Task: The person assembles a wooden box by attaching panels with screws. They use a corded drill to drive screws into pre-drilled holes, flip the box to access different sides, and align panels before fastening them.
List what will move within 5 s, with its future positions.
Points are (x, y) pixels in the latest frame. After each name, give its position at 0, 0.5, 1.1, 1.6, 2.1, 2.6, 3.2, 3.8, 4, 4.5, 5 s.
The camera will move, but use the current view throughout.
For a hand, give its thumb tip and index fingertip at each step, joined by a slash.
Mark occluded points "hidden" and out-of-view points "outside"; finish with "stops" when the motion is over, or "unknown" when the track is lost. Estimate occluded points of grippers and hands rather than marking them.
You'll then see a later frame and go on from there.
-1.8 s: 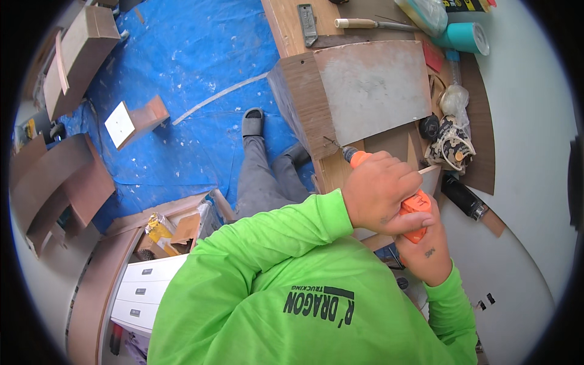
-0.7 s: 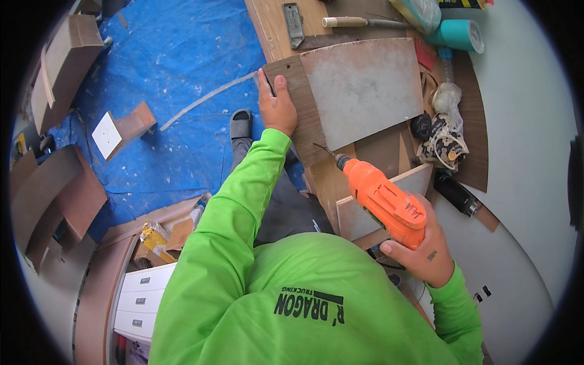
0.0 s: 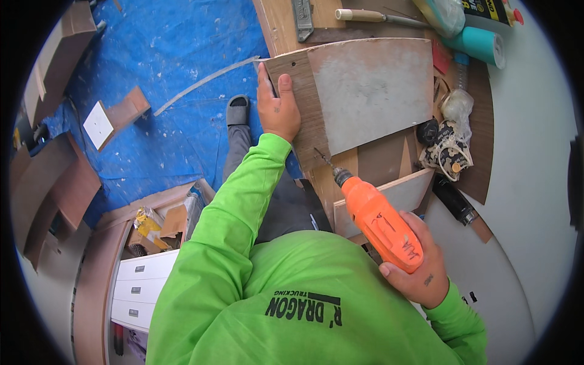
orange corded drill: (381, 221) (372, 227) (369, 231) (365, 214) (391, 226) (389, 243) (385, 266) (380, 269) (378, 267) (366, 246) (369, 234)
small black screw: (318, 151) (315, 150) (315, 148) (316, 141) (311, 144) (301, 150) (339, 193) (341, 205) (336, 193) (319, 162) (315, 155)
left hand: (286, 76)/(260, 66) (288, 78)/(261, 67) (291, 79)/(261, 68) (291, 80)/(261, 68) (282, 94)/(268, 83) (297, 155)/(288, 157) (329, 181)/(336, 186) (334, 190)/(338, 196) (334, 186)/(338, 192) (317, 162)/(326, 172) (316, 158)/(325, 167)
right hand: (382, 271)/(405, 213) (372, 282)/(396, 223) (363, 283)/(393, 220) (360, 267)/(391, 206) (391, 265)/(410, 226) (387, 277)/(403, 240) (384, 300)/(400, 259) (377, 300)/(395, 264) (373, 297)/(394, 262) (362, 285)/(386, 238) (365, 277)/(390, 226)

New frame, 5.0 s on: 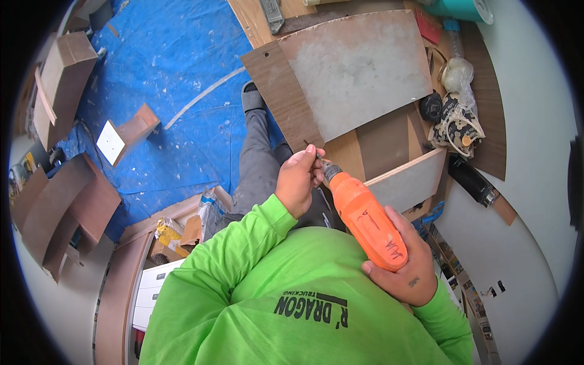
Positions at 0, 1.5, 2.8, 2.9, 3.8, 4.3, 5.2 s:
orange corded drill: (367, 218) (372, 219) (374, 213) (375, 212) (377, 209) (376, 210) (370, 206)
small black screw: (307, 142) (302, 138) (302, 133) stops
left hand: (309, 145)/(321, 154) (386, 237)/(378, 203) (382, 222)/(374, 193) (384, 221)/(376, 193) (385, 212)/(379, 190) (383, 214)/(378, 193) (292, 126)/(285, 109)
right hand: (367, 267)/(390, 207) (364, 267)/(389, 204) (361, 270)/(394, 198) (362, 271)/(395, 199) (370, 261)/(399, 194) (367, 263)/(397, 199) (370, 262)/(400, 193)

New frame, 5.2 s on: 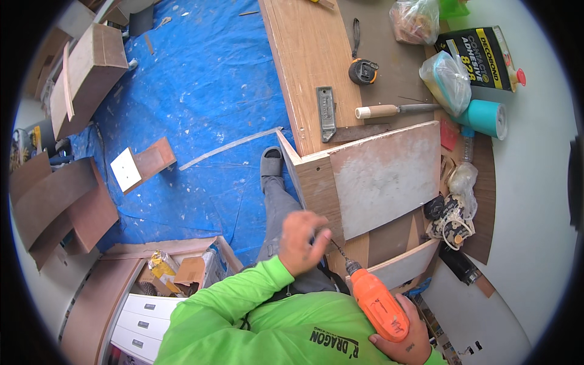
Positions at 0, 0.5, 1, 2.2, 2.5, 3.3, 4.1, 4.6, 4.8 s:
left hand: (326, 233)/(324, 218) (305, 180)/(296, 156) (380, 313)/(383, 287) (385, 304)/(384, 283) (383, 303)/(383, 283) (381, 298)/(381, 283) (372, 303)/(377, 287) (371, 301)/(374, 285) (368, 294)/(372, 281)
right hand: (372, 338)/(400, 295) (370, 343)/(403, 296) (367, 346)/(398, 296) (371, 345)/(401, 292) (370, 346)/(399, 293) (370, 345)/(400, 292) (364, 345)/(395, 294) (360, 347)/(391, 295) (357, 343)/(388, 293)

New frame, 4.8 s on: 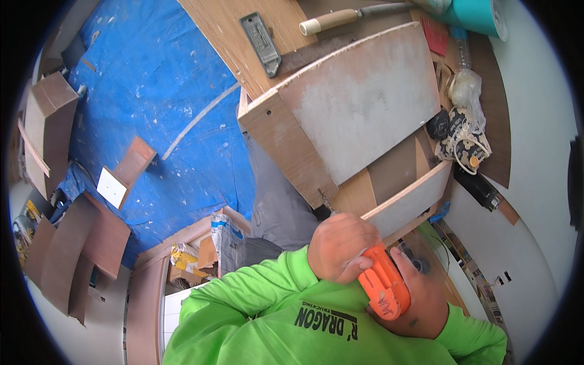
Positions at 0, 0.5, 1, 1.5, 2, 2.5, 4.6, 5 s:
orange corded drill: (377, 270) (376, 271) (373, 269) (372, 268) (371, 266) (366, 259) (376, 256) (374, 256)
left hand: (371, 260)/(376, 237) (378, 291)/(390, 244) (390, 307)/(386, 257) (387, 301)/(383, 259) (383, 300)/(381, 258) (376, 289)/(375, 250) (380, 268)/(376, 231) (376, 271)/(375, 230)
right hand: (371, 314)/(398, 249) (370, 306)/(397, 248) (371, 307)/(394, 252) (371, 308)/(392, 255) (371, 304)/(391, 253) (367, 297)/(384, 244) (381, 285)/(399, 241) (386, 285)/(396, 240)

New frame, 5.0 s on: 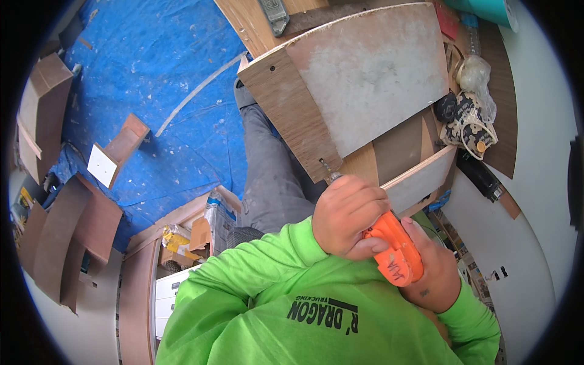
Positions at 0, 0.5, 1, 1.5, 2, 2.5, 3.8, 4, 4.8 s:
orange corded drill: (385, 235) (388, 235) (386, 229) (392, 225) (391, 226) (378, 216) (369, 220) stops
left hand: (390, 251)/(386, 205) (389, 250)/(386, 204) (390, 246)/(386, 203) (401, 235)/(391, 197) (395, 234)/(387, 198) (423, 271)/(414, 233) (410, 285)/(406, 239) (410, 285)/(406, 239) (404, 289)/(403, 242)
right hand: (395, 269)/(409, 217) (401, 268)/(410, 217) (407, 264)/(410, 214) (408, 256)/(417, 205) (401, 260)/(412, 205) (394, 274)/(418, 206) (385, 282)/(406, 211) stops

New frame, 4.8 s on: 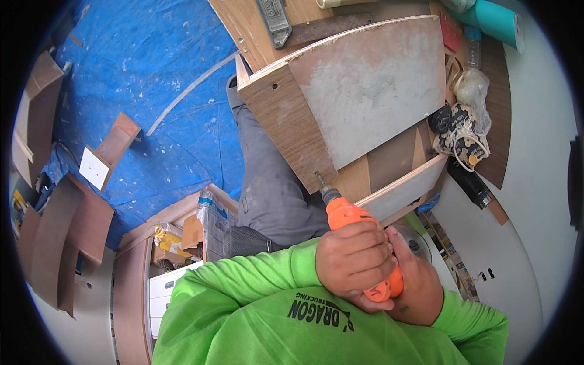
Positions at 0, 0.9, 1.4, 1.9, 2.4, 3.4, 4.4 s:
orange corded drill: (360, 239) (358, 242) (359, 242) (359, 241) (384, 259) (409, 224) (388, 205)
partly assembled wooden box: (349, 96) (349, 96) (349, 96) (349, 96) (349, 96) (349, 96) (357, 80)
left hand: (393, 301)/(394, 260) (385, 305)/(387, 263) (385, 300)/(387, 263) (385, 304)/(388, 262) (376, 300)/(388, 248) (259, 114)/(225, 79) (326, 36)/(289, 19)
right hand: (375, 289)/(395, 230) (373, 288)/(391, 235) (373, 287)/(392, 233) (374, 288)/(392, 232) (395, 283)/(410, 229) (400, 229)/(392, 215) (374, 208)/(374, 205)

